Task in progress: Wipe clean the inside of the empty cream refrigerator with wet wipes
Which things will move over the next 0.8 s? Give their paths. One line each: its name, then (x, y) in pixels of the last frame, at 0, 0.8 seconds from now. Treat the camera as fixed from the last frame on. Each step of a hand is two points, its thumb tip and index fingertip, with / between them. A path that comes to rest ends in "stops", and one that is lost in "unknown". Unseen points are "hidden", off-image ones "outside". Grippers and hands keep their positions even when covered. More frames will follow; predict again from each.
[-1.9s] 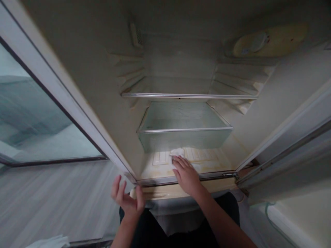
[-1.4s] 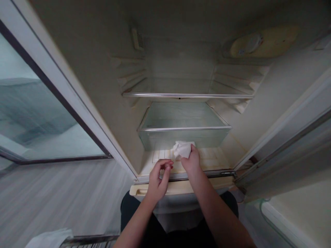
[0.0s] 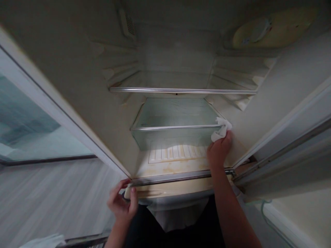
white wet wipe: (221, 129) (167, 149)
left hand: (135, 186)/(127, 182) (132, 197)/(127, 191)
right hand: (214, 142)/(222, 132) (169, 146)/(173, 145)

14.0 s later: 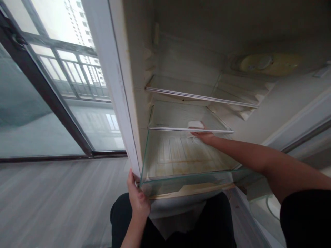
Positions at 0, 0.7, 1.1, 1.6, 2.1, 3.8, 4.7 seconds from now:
white wet wipe: (196, 127) (213, 133) (231, 162) (234, 168) (167, 174) (215, 171) (151, 175)
right hand: (198, 134)/(188, 133) (214, 140)/(211, 137) (227, 164)/(233, 164) (227, 175)/(237, 172) (159, 177)/(165, 177) (216, 181)/(218, 178) (150, 174)/(153, 176)

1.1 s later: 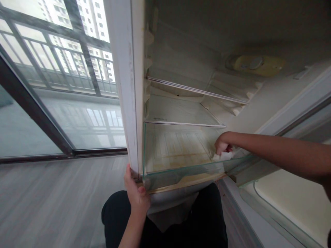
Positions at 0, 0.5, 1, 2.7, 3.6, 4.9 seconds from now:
white wet wipe: (223, 154) (227, 159) (168, 167) (210, 163) (149, 170) (192, 138)
left hand: (142, 192)/(127, 167) (142, 190)/(127, 166) (142, 190)/(126, 166) (142, 191)/(126, 166) (138, 187)/(126, 166) (173, 194)/(171, 194)
right hand: (220, 156)/(225, 156) (221, 165)/(229, 163) (161, 170)/(166, 170) (211, 172)/(212, 170) (148, 169)/(151, 171) (195, 134)/(194, 135)

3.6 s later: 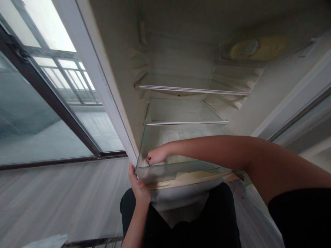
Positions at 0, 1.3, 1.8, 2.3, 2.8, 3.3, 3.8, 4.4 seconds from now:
white wet wipe: (151, 167) (195, 136) (203, 142) (213, 148) (219, 144) (213, 175) (226, 196) (215, 187)
clear plastic crisper drawer: (187, 151) (187, 151) (183, 151) (183, 151) (186, 150) (189, 140) (187, 126) (186, 126)
left hand: (138, 182)/(131, 164) (171, 190)/(164, 189) (204, 193)/(206, 178) (209, 188)/(210, 172) (205, 187)/(210, 171) (200, 178)/(202, 166) (202, 156)/(197, 140) (196, 166)/(195, 156)
right hand: (150, 167)/(153, 169) (197, 132)/(197, 133) unknown

